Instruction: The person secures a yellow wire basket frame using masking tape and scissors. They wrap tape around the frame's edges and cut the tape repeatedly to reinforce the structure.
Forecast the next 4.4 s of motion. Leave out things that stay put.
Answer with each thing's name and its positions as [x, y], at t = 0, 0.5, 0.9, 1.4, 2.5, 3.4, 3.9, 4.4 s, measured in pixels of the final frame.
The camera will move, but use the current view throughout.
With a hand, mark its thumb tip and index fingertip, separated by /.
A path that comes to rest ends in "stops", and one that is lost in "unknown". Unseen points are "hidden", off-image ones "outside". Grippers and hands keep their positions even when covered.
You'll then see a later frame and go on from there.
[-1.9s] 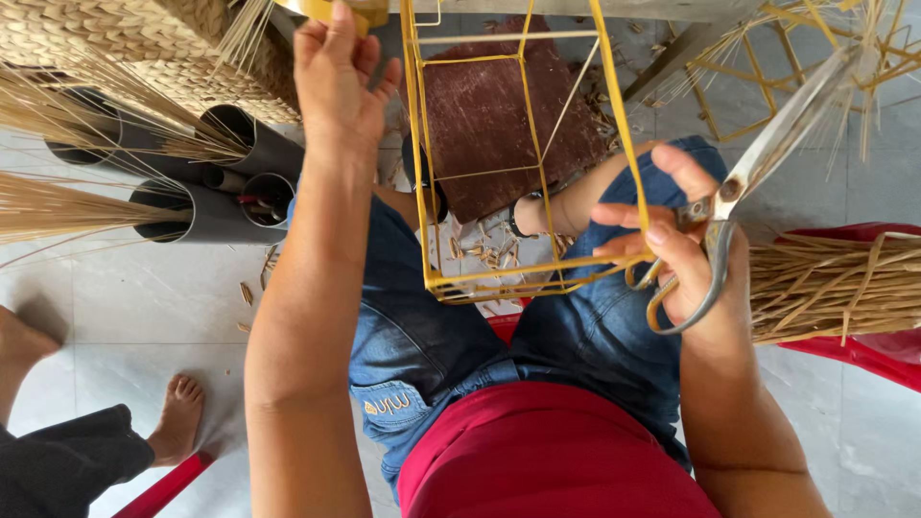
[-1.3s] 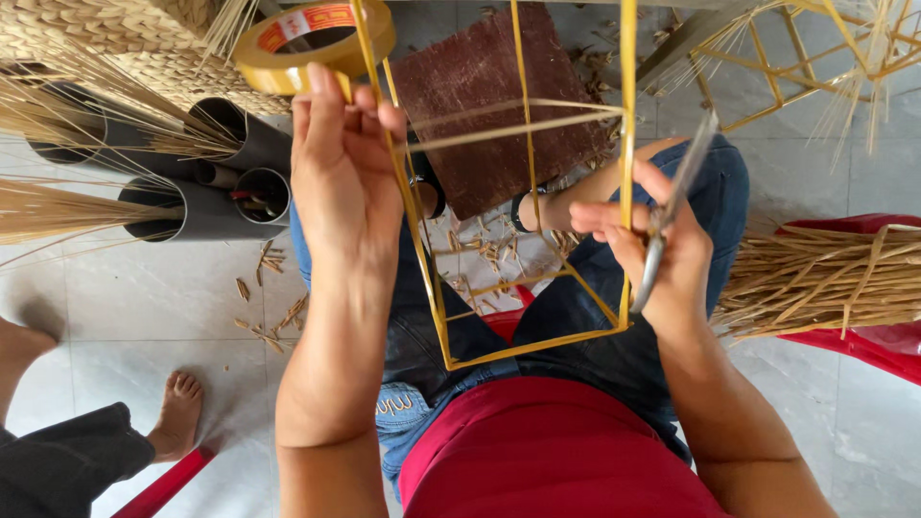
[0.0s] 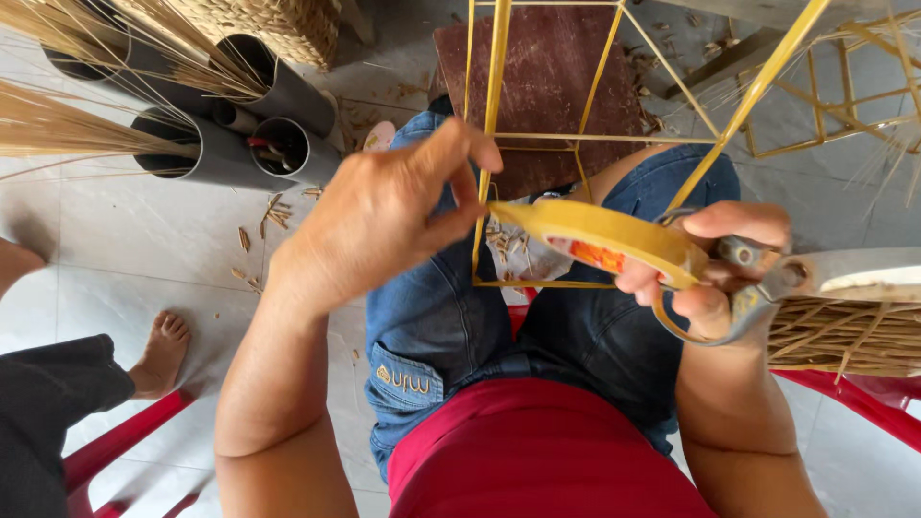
yellow wire basket frame: [568, 137] [574, 132] [575, 140] [571, 136] [573, 129] [563, 211] [584, 195] [564, 175]
roll of yellow tape: [612, 242] [601, 174] [622, 176] [775, 175] [713, 136] [590, 208] [573, 172] outside
large metal scissors: [789, 276] [768, 210] [827, 200] [900, 221] [818, 159] [671, 155] [687, 159] outside
left hand: [471, 203]/[479, 163] [483, 117]/[464, 92] [496, 146]/[504, 116] [468, 127]/[483, 126] [555, 162]/[586, 86] [565, 256]/[524, 225] [464, 162]/[475, 144] [408, 170]/[406, 174]
right hand: [688, 301]/[703, 225] [669, 242]/[688, 162] [747, 260]/[734, 143] [791, 224]/[855, 155] [739, 161]/[784, 109] [616, 224]/[626, 166] [593, 209]/[646, 141] [900, 169]/outside

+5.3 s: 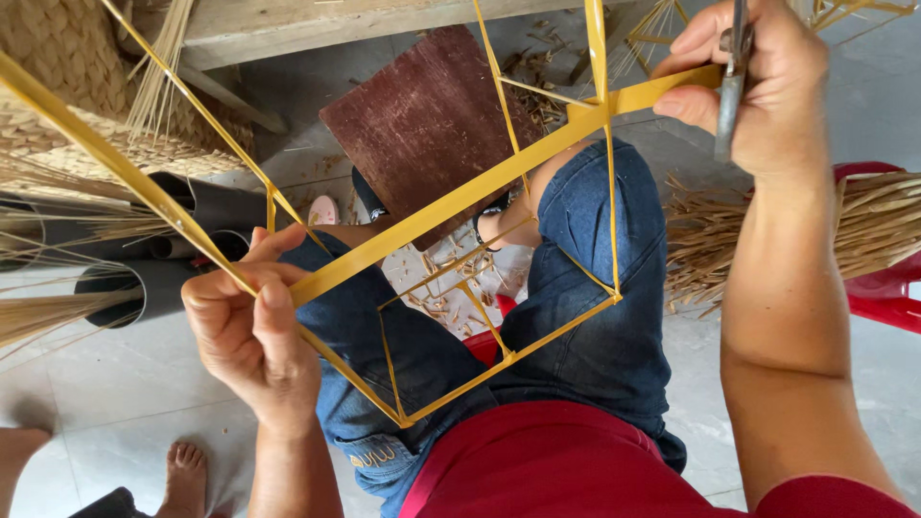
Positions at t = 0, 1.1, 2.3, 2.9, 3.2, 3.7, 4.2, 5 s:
yellow wire basket frame: [439, 216] [418, 205] [421, 218] [493, 211] [461, 213] [436, 211] [437, 207] [429, 216]
roll of yellow tape: [662, 91] [612, 111] [629, 124] [523, 203] [476, 201] [663, 138] [595, 147] [549, 144]
large metal scissors: [735, 65] [721, 98] [739, 78] [620, 179] [573, 168] [797, 108] [695, 105] [660, 127]
left hand: [273, 282]/[256, 275] [280, 252]/[261, 245] [554, 151]/[539, 147] [436, 219]/[434, 220] [379, 216]/[391, 204] [345, 262]/[347, 260] [339, 257]/[316, 250] [482, 206]/[468, 148]
right hand: [653, 102]/[703, 59] [644, 114]/[687, 75] [666, 123]/[683, 75] [542, 230]/[581, 165] [505, 217]/[526, 140] [678, 152]/[710, 76] [623, 158]/[650, 102] [593, 165]/[622, 115]

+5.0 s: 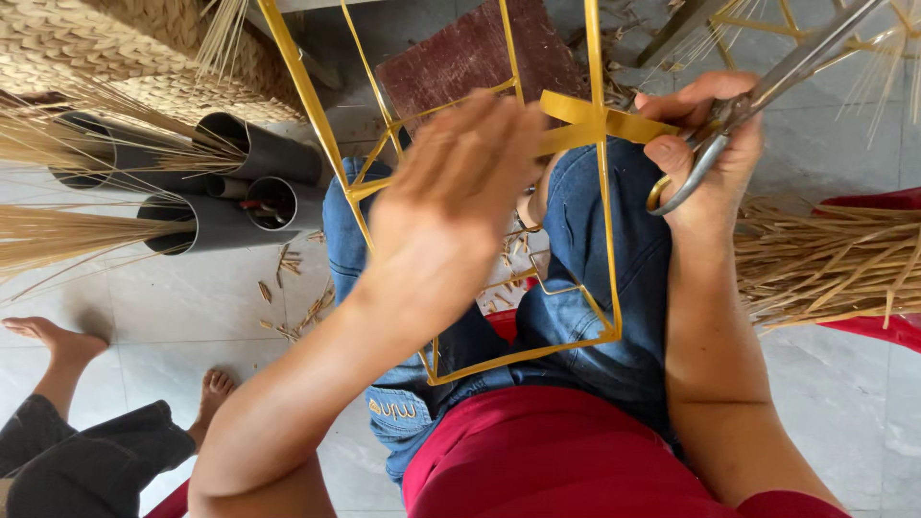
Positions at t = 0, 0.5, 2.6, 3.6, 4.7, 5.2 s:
yellow wire basket frame: [475, 173] [487, 162] [488, 185] [478, 136] [448, 127] [431, 153]
roll of yellow tape: [607, 119] [635, 133] hidden [609, 280] outside outside
large metal scissors: [734, 112] [732, 117] [618, 97] [745, 249] outside outside
left hand: [530, 172]/[524, 108] [583, 144]/[569, 121] unknown
right hand: [652, 147]/[693, 96] [658, 147]/[701, 97] [597, 104]/[626, 83] [670, 300]/[659, 247] outside unknown

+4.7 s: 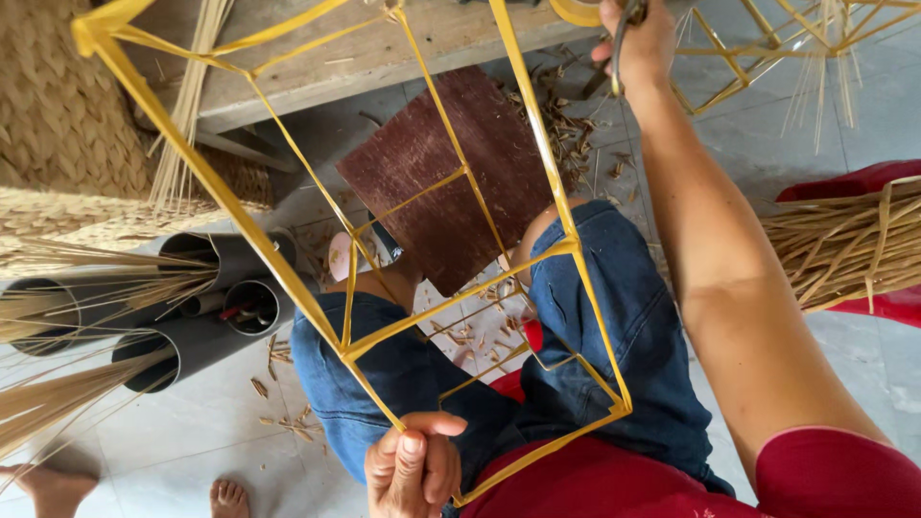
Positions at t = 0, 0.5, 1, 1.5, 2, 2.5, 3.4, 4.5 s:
yellow wire basket frame: [424, 237] [411, 260] [437, 261] [477, 280] [512, 343] [507, 281] [535, 356] [519, 430]
large metal scissors: [623, 32] [634, 15] outside stops
left hand: [405, 438]/[450, 423] [400, 469]/[443, 436] [430, 436]/[473, 447] [342, 453]/[299, 396] [279, 394]/[345, 343] [426, 442]/[462, 438] [421, 410]/[448, 401] [608, 379]/[619, 351]

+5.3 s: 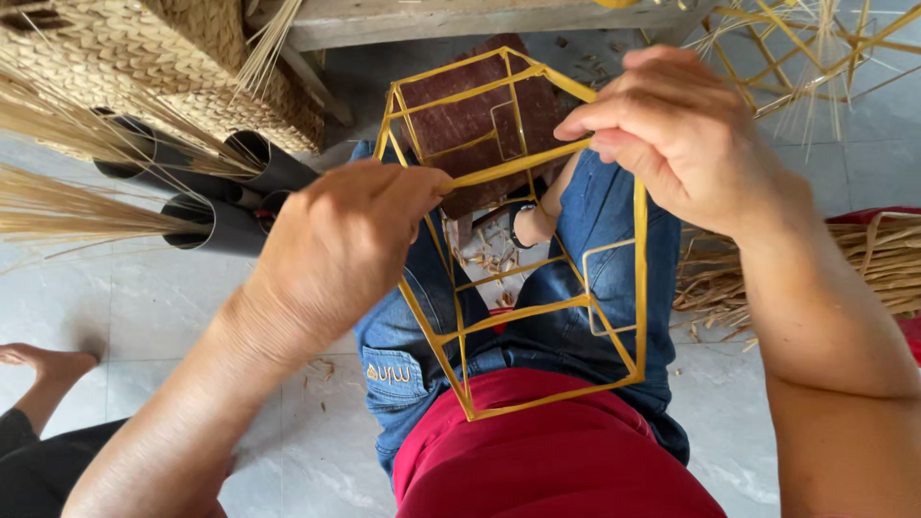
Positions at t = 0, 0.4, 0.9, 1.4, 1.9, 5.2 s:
yellow wire basket frame: [511, 230] [504, 240] [531, 234] [544, 211] [492, 174] [489, 159]
left hand: [420, 203]/[433, 181] [497, 246]/[474, 238] [545, 226]/[519, 210] [356, 4]/[355, 18] [426, 109]/[422, 75] unknown
right hand: [585, 132]/[568, 124] [546, 255]/[519, 201] [582, 212]/[589, 190] [748, 245]/[727, 200] [545, 280]/[532, 248] [611, 143]/[586, 152]

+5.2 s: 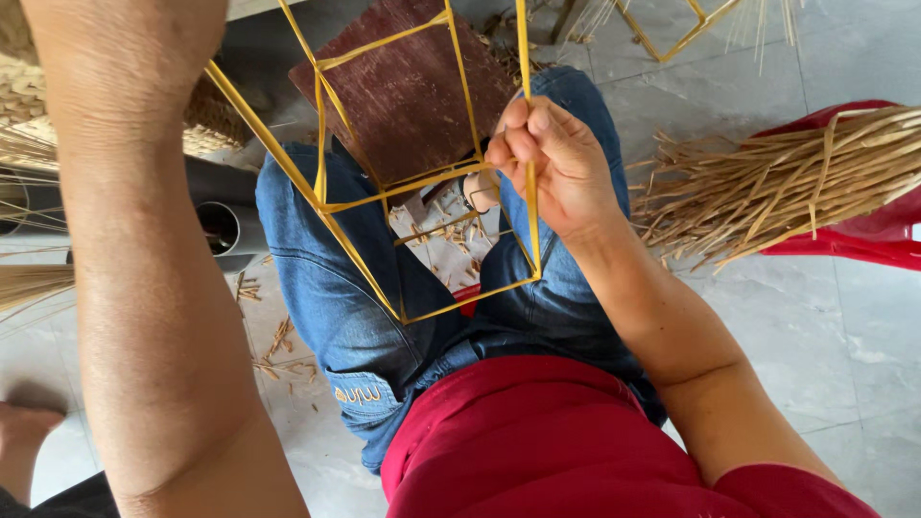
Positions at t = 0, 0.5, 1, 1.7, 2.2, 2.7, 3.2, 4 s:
yellow wire basket frame: [410, 151] [418, 165] [450, 160] [438, 192] [430, 190] [433, 170] [425, 142] [398, 103]
right hand: [545, 110]/[520, 124] [525, 168]/[502, 176] [557, 195]/[528, 217] [555, 242]/[520, 254] [544, 263]/[514, 273] [555, 248]/[520, 262] [523, 199]/[516, 160] [609, 169]/[592, 160]

